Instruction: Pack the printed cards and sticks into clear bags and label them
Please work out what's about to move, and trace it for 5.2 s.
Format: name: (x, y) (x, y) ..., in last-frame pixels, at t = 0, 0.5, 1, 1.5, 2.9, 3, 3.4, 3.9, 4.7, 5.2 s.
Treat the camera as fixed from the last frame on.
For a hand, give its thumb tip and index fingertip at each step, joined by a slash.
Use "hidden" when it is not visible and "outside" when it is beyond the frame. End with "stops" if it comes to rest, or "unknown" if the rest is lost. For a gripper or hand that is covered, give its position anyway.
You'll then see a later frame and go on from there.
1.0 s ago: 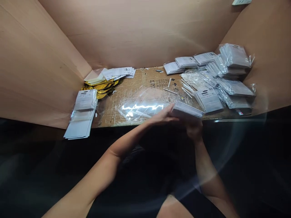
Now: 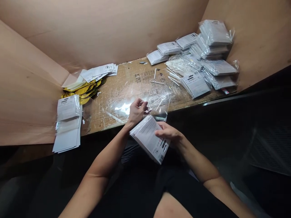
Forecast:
stack of white printed cards: (150, 139) (164, 127) (162, 126) (168, 122) (153, 105) (150, 106) (154, 110) (158, 108) (172, 97) (169, 114)
clear plastic bag: (155, 104) (154, 103) (152, 102) (126, 103) (126, 103) (126, 103) (126, 103) (126, 103) (126, 103) (142, 98)
left hand: (149, 101)/(144, 105) (154, 117)/(151, 110) (151, 117)/(149, 114) unknown
right hand: (157, 134)/(149, 130) (164, 124)/(162, 115) (161, 123)/(163, 116) (173, 118)/(169, 115) (164, 115)/(168, 114) (171, 118)/(168, 119) (179, 114)/(178, 107) (167, 113)/(175, 115) (172, 105)/(177, 95) (174, 115)/(175, 111)

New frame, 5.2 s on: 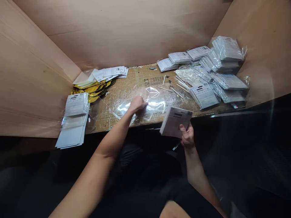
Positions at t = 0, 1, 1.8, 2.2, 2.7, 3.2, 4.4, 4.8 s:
stack of white printed cards: (176, 122) (167, 143) (174, 136) (175, 125) (177, 117) (175, 102) (173, 102) (178, 104)
clear plastic bag: (151, 103) (170, 113) (172, 107) (173, 103) (177, 107) (175, 104) (173, 105) (179, 109)
left hand: (148, 104)/(142, 101) (166, 123)/(162, 117) unknown
right hand: (181, 123)/(182, 120) (174, 140)/(165, 135) (177, 133)/(176, 128) (180, 124)/(182, 117) (181, 118)/(186, 108) (182, 105)/(184, 98) (181, 113)/(184, 104) (184, 119)/(185, 123)

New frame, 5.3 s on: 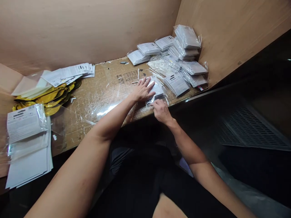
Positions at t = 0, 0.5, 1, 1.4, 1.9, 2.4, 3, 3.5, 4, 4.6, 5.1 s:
stack of white printed cards: (154, 89) (154, 88) (154, 88) (153, 88) (154, 90) (154, 96) (153, 96) (152, 94) (140, 64) (150, 48) (150, 48)
clear plastic bag: (155, 93) (155, 92) (155, 93) (154, 93) (155, 94) (156, 101) (153, 98) (152, 94) (140, 64) (150, 48) (150, 48)
loose bunch of printed cards: (69, 74) (69, 74) (69, 74) (69, 74) (69, 74) (69, 74) (69, 74) (69, 74) (69, 74) (61, 75) (63, 74)
left hand: (155, 93)/(154, 83) (155, 93)/(155, 83) (155, 93)/(155, 83) (155, 93)/(155, 83) (155, 96)/(155, 85) (152, 114)/(152, 100) (151, 111)/(152, 108) (150, 96)/(145, 100) (116, 87)/(117, 89) (72, 82)/(77, 89) (77, 82)/(82, 85)
right hand: (155, 108)/(150, 107) (151, 108)/(150, 109) (154, 108)/(149, 110) (156, 110)/(152, 112) (183, 112)/(181, 120) (175, 118)/(172, 113) (165, 106)/(162, 106) (160, 90)/(163, 93) (147, 53)/(142, 61) (82, 79)/(71, 73) (78, 73)/(74, 71)

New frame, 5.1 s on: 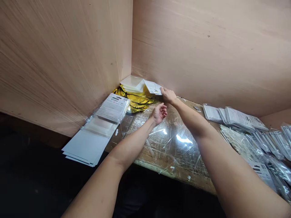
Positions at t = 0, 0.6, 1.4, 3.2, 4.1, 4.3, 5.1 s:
loose bunch of printed cards: (155, 88) (175, 118) (172, 103) (166, 100) (162, 100) (162, 102) (167, 104)
left hand: (163, 103)/(165, 107) (173, 119)/(172, 112) (169, 106)/(164, 103) (162, 100)/(162, 97) (156, 97)/(159, 97) (157, 98)/(160, 97) (165, 101)/(163, 99)
right hand: (163, 94)/(161, 91) (184, 122)/(178, 112) (203, 124)/(205, 123) (174, 126)/(182, 123) (175, 109)/(179, 103) (175, 108)/(178, 107) (195, 102)/(189, 99)

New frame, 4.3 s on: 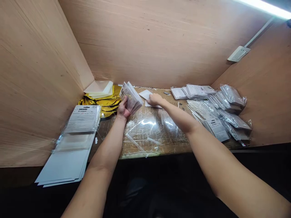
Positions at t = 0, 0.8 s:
right hand: (147, 99)/(151, 98) (160, 89)/(155, 88)

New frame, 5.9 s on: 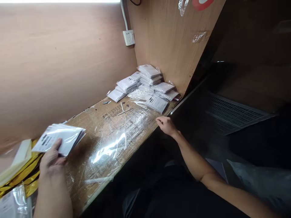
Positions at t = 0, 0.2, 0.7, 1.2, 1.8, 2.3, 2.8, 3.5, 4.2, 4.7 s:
loose bunch of printed cards: (60, 139) (73, 131) (92, 114) (101, 126) (101, 148) (105, 155) (121, 137) (133, 134) (123, 145) (121, 146)
small stack of sleeved cards: (157, 104) (157, 104) (157, 101) (142, 105) stops
card with gold balloon picture: hidden hidden hidden hidden hidden (158, 73) (159, 84) (147, 112) (137, 137) (130, 136)
card with gold balloon picture: hidden hidden hidden hidden hidden hidden hidden (152, 101) (150, 102) (140, 118)
bagged pack of cards: (164, 88) (164, 88) (164, 88) (164, 88) (161, 75) (152, 82) (159, 79) stops
left hand: (69, 136)/(59, 132) (75, 126)/(71, 129) (95, 112)/(91, 113) (101, 128)/(99, 124) (101, 150)/(100, 142) (106, 157)/(104, 148) (122, 140)/(121, 133) (133, 136)/(133, 131) (124, 150)/(123, 140) (119, 153)/(122, 144)
right hand: (157, 120)/(155, 121) (150, 122)/(147, 124) (154, 110)/(159, 103) (159, 102)/(157, 104) (159, 89)/(158, 90) (157, 80)/(156, 82) (164, 84)/(164, 84) (154, 110)/(154, 112) (147, 103)/(154, 97) (146, 120)/(145, 115)

